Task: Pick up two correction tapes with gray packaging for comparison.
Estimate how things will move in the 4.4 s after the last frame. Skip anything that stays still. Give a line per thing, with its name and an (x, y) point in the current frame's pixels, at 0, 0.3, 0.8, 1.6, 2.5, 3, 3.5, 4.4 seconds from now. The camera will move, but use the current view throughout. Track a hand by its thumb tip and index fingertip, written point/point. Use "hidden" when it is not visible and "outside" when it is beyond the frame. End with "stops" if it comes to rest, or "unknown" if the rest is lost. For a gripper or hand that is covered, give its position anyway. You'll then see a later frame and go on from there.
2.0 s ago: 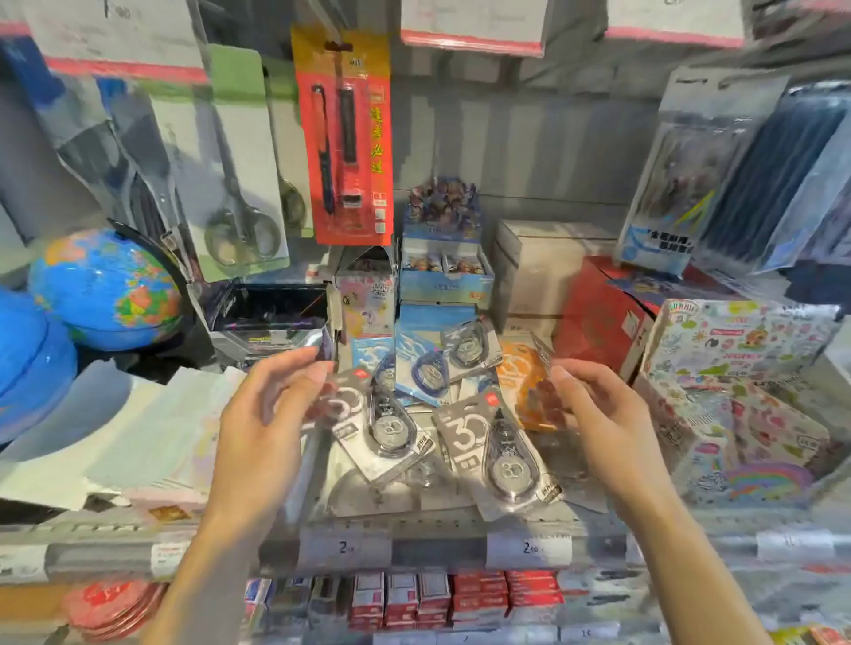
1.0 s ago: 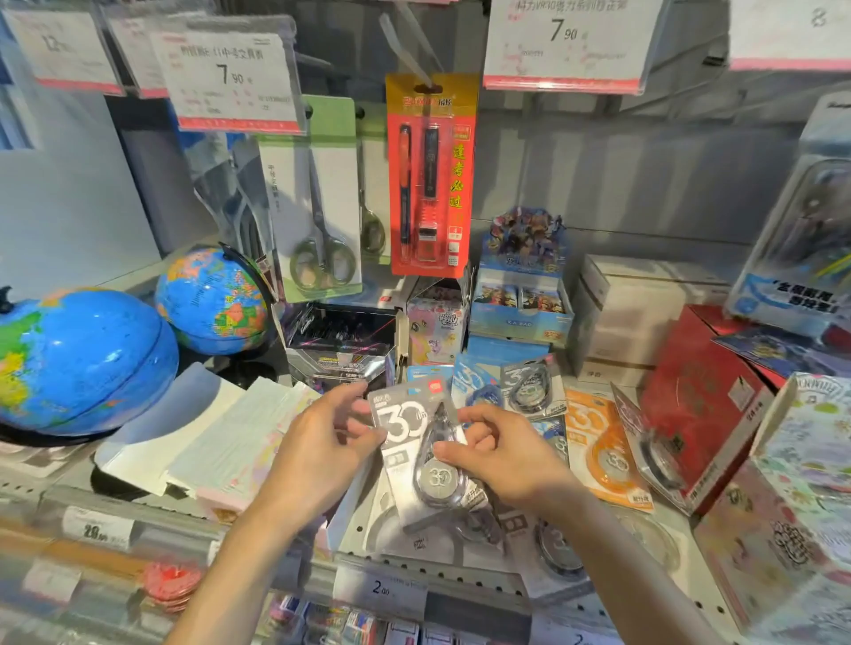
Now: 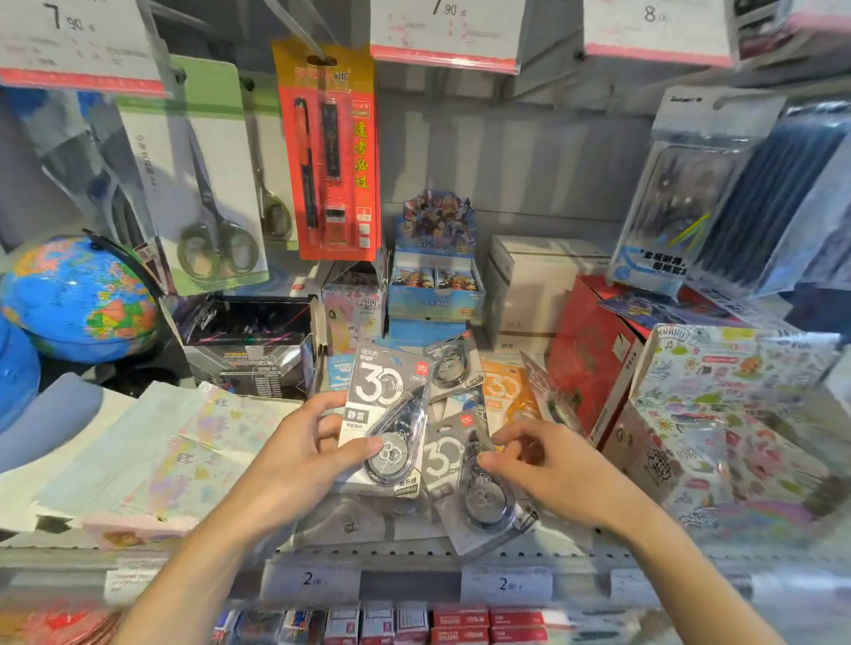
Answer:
gray correction tape pack: (386, 419) (389, 429) (381, 412) (543, 267) outside outside outside outside
gray correction tape pack: (475, 481) (474, 484) (479, 453) (830, 261) outside outside outside outside
left hand: (370, 453)/(365, 413) (380, 454)/(375, 418) (376, 441)/(362, 398) (506, 323)/(481, 264) (788, 240)/(780, 149) (768, 185)/(758, 93) outside/(785, 24) (846, 114)/(732, 14)
right hand: (476, 457)/(491, 449) (468, 489)/(497, 446) (487, 472)/(502, 436) (697, 318)/(699, 284) outside outside outside (796, 173)/(785, 139)

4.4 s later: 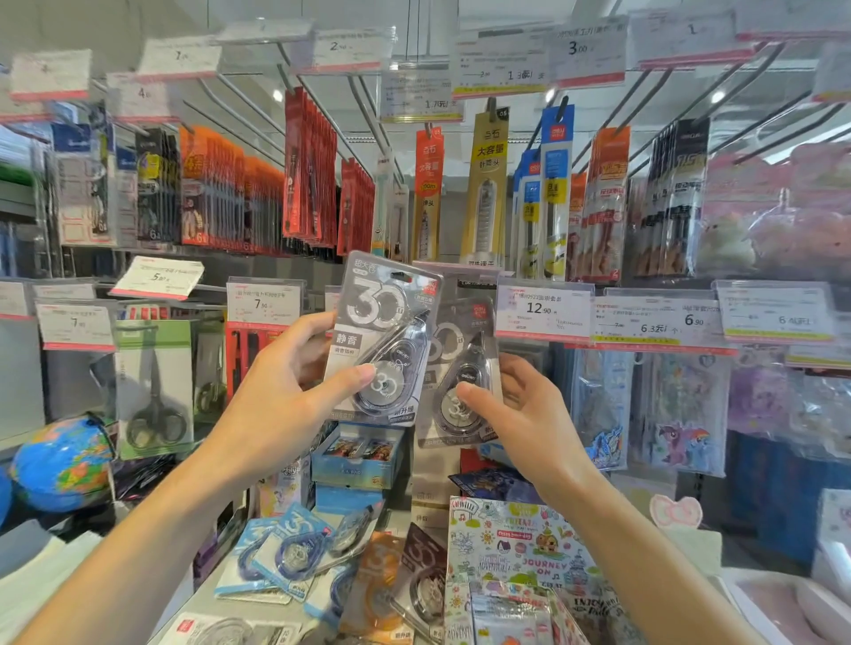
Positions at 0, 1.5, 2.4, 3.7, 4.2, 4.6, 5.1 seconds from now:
gray correction tape pack: (382, 339) (426, 409) (485, 408) (458, 375) (451, 370) (454, 362) (452, 359)
gray correction tape pack: (460, 374) (431, 339) (431, 339) hidden hidden hidden hidden
white 6.00 price tag in clear holder: (459, 269) (463, 288) stops
left hand: (383, 370)/(356, 318) (405, 437)/(401, 394) (429, 310)/(439, 277) (389, 339)/(397, 315) (423, 385)/(410, 339) (432, 377)/(421, 334) (433, 368)/(425, 329)
right hand: (463, 387)/(474, 362) (450, 434)/(448, 425) (506, 429)/(504, 412) (476, 384)/(498, 348) (467, 384)/(494, 333) (459, 380)/(489, 331) (458, 380)/(475, 337)

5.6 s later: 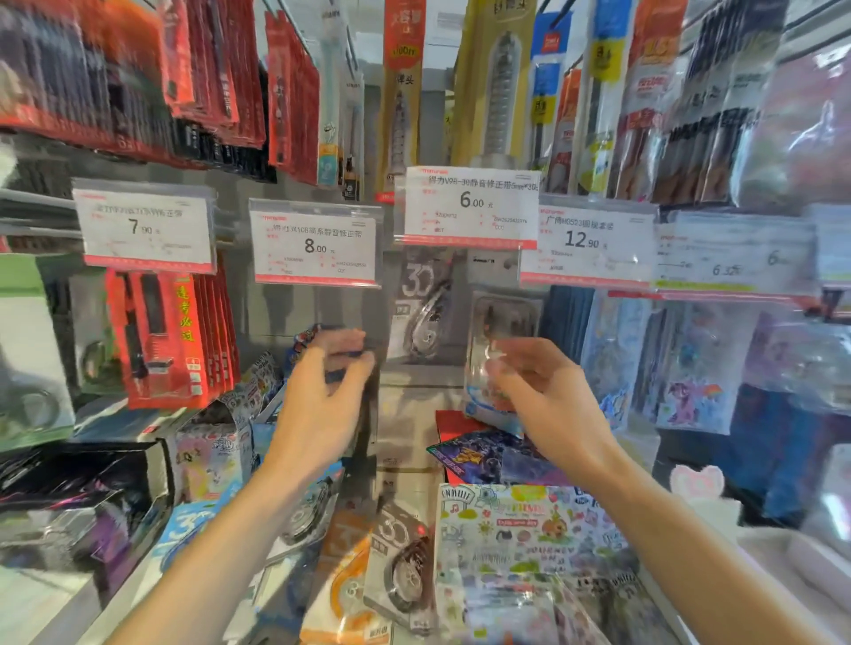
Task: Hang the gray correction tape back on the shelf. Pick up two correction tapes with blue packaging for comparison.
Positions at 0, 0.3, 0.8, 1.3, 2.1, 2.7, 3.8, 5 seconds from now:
gray correction tape pack: (308, 516) (308, 516) (308, 516) (308, 516) (299, 520) (299, 513) (236, 477) (220, 524)
gray correction tape pack: (400, 567) (400, 567) (400, 567) (400, 567) (400, 567) (400, 567) hidden (310, 580)
left hand: (366, 353)/(366, 335) (315, 445)/(320, 437) outside outside (216, 527)/(229, 500) (208, 542)/(224, 508) (207, 501)/(211, 459) (191, 546)/(199, 501)
right hand: (496, 361)/(496, 344) (546, 449)/(540, 444) outside (342, 566)/(340, 557) (306, 501)/(329, 497) (280, 514)/(318, 504) (305, 480)/(317, 469) (296, 569)/(333, 543)

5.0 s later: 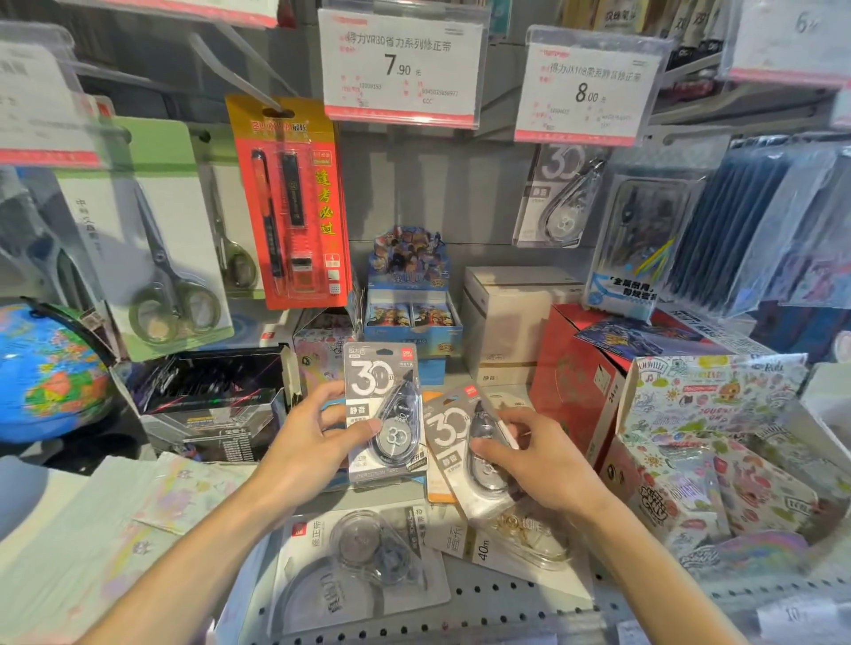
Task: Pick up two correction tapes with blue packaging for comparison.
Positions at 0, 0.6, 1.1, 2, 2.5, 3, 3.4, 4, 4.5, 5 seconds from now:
gray correction tape pack: (384, 411) (349, 384) (569, 318) (752, 135) (737, 107) (671, 152) (638, 162) (666, 216) (736, 244) (792, 226)
gray correction tape pack: (472, 452) (488, 397) (706, 307) (807, 241) (761, 201) (703, 202) (635, 201) (684, 193) stops
white 6.00 price tag in clear holder: (795, 37) (795, 37) (795, 37) (795, 13) outside (770, 42) stops
left hand: (377, 427)/(370, 390) (347, 417)/(332, 367) (550, 357)/(527, 304) (741, 199)/(701, 108) (699, 179)/(712, 75) (657, 209)/(632, 126) (662, 211)/(561, 136) (629, 258)/(619, 191) (688, 271)/(700, 207) (730, 83)/(762, 15)
right hand: (471, 442)/(488, 421) (496, 400)/(510, 365) (722, 318)/(722, 278) (827, 240)/(831, 195) (792, 195)/(793, 146) (743, 188)/(729, 153) (668, 189)/(662, 175) (714, 220)/(686, 214) (722, 285)/(706, 256) (806, 253)/(770, 226)

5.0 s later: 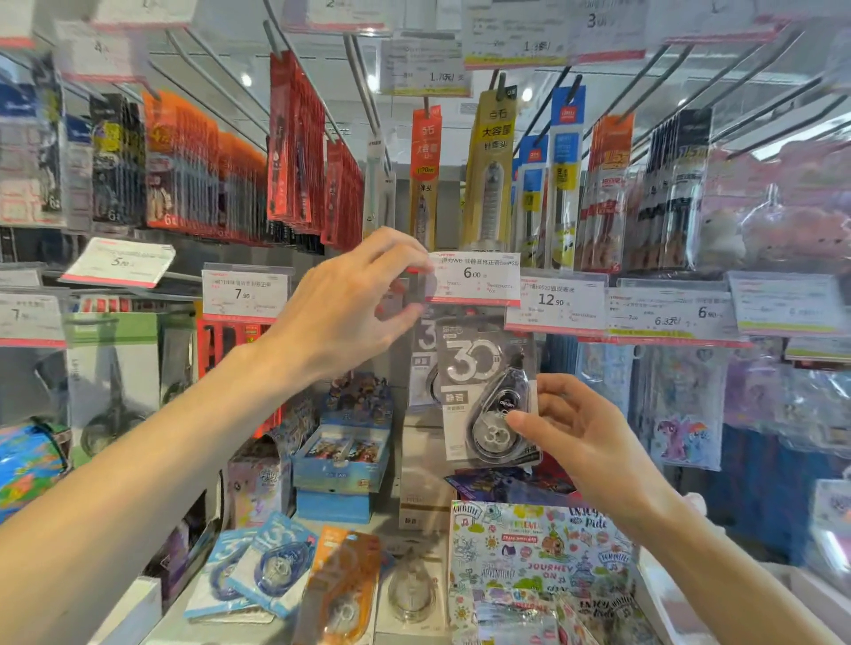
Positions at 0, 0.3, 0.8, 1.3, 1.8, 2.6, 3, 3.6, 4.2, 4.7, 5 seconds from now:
gray correction tape pack: (488, 395) (469, 375) (458, 370) (457, 372) (449, 365) (442, 355) stops
left hand: (423, 306)/(429, 272) (420, 285)/(426, 267) (420, 300)/(425, 277) (408, 382)/(408, 360) (419, 390)/(406, 339) (418, 370)/(408, 330) (417, 372)/(415, 337) (391, 434)/(395, 422) (261, 563)/(265, 542) (163, 535)/(172, 517) (221, 532)/(225, 513)
right hand: (513, 416)/(514, 392) (492, 399)/(496, 376) (479, 387)/(486, 363) (477, 384)/(498, 349) (469, 381)/(490, 345) (455, 370)/(465, 340) (456, 373)/(469, 344) (532, 430)/(524, 428) (484, 534)/(475, 540) (349, 525)/(343, 523) (348, 535)/(352, 529)

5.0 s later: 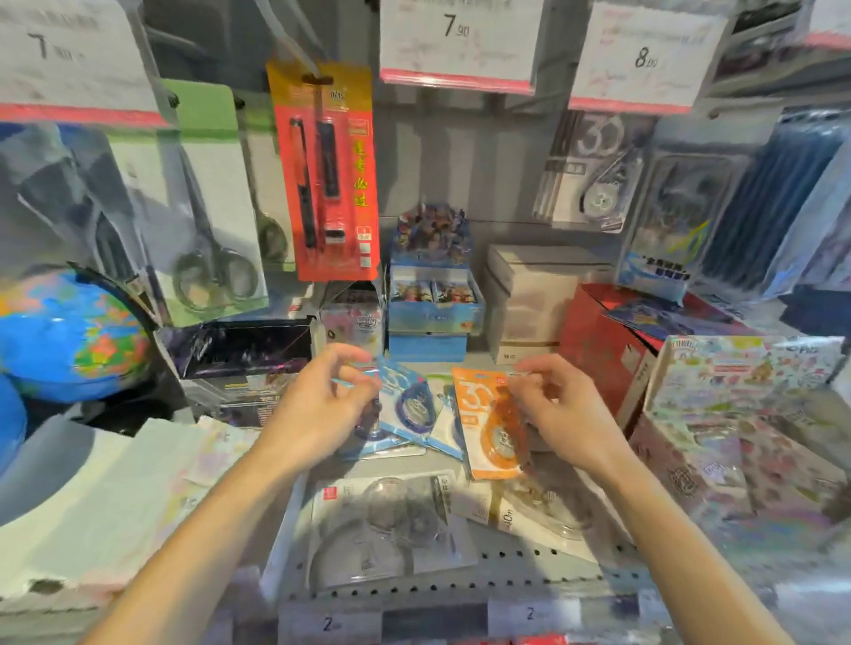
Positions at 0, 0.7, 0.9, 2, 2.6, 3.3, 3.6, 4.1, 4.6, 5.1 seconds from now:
blue correction tape pack: (410, 403) (411, 397) (412, 381) (376, 373) (371, 365) (474, 302) (598, 272) (724, 199) (787, 121) (797, 92)
blue correction tape pack: (448, 423) (448, 423) (474, 418) (450, 426) (456, 397) (629, 311) (823, 276) outside outside outside
orange correction tape pack: (491, 423) (488, 392) (516, 385) (553, 428) stops
left hand: (375, 382)/(374, 362) (415, 407)/(392, 398) (411, 406)/(390, 375) (373, 400)/(363, 362) (366, 393)/(353, 359) (471, 342)/(448, 295) (614, 314)/(583, 267) (782, 249)/(720, 185) (836, 183)/(787, 87) outside/(780, 53)
right hand: (515, 376)/(514, 370) (473, 412)/(487, 370) (501, 401)/(518, 369) (441, 428)/(465, 418) (453, 410)/(475, 383) (633, 337)/(637, 307) (792, 296)/(792, 271) outside outside (842, 190)/(827, 162)

